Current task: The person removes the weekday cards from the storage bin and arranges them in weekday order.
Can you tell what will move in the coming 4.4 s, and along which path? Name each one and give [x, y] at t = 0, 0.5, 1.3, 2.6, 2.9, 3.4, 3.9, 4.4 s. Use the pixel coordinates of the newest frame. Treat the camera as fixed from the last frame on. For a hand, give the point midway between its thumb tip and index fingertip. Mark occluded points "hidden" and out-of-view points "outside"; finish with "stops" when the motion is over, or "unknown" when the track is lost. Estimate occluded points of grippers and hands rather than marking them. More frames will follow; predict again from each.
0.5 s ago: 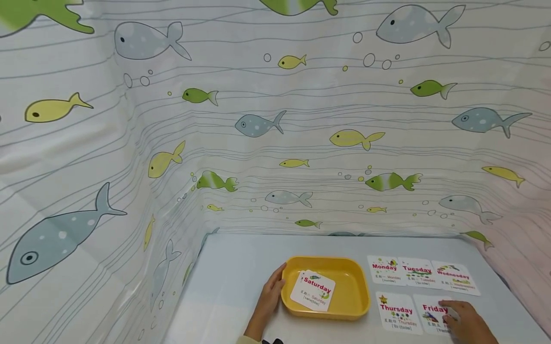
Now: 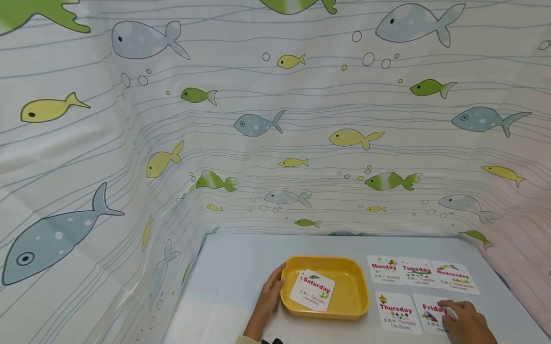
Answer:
right hand: [441, 320] [442, 316] [408, 289] [351, 269] [341, 268] [326, 270] [319, 270] [314, 270]

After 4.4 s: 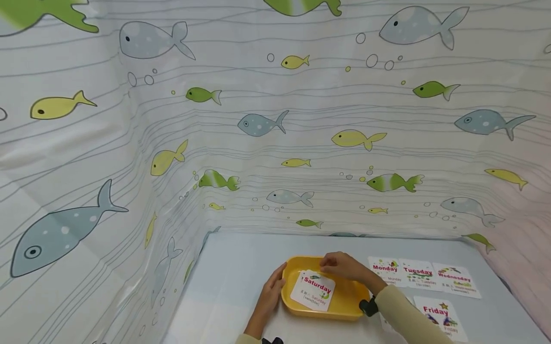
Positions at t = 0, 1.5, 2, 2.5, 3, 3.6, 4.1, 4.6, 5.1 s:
Saturday flashcard: [315, 290] [315, 290] [315, 291] [314, 291] [315, 286] [315, 284] [321, 275] [332, 278] [345, 275]
right hand: [316, 270] [314, 281] [314, 287] [316, 289] [317, 285] [313, 274] [320, 268] [329, 266] [343, 265]

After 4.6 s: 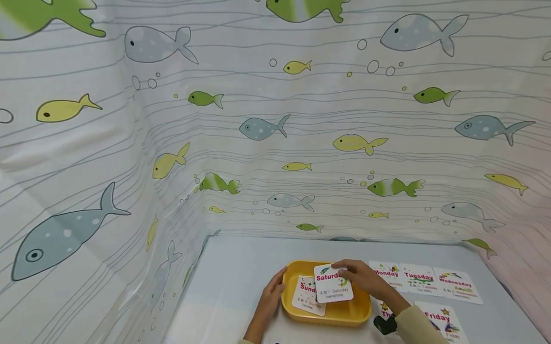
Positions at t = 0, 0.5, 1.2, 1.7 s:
Saturday flashcard: [333, 283] [346, 280] [377, 285] [399, 287]
right hand: [330, 271] [344, 270] [376, 275] [398, 280]

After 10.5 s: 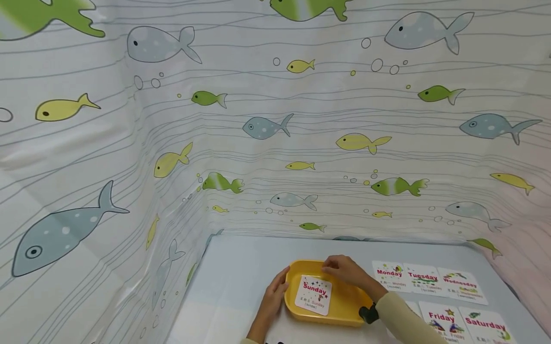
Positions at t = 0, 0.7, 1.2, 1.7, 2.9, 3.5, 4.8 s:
Sunday flashcard: [313, 295] [313, 295] [313, 295] [313, 296] [315, 293] [323, 283] [373, 295]
right hand: [317, 272] [317, 284] [314, 292] [316, 296] [317, 281] [324, 271] [374, 277]

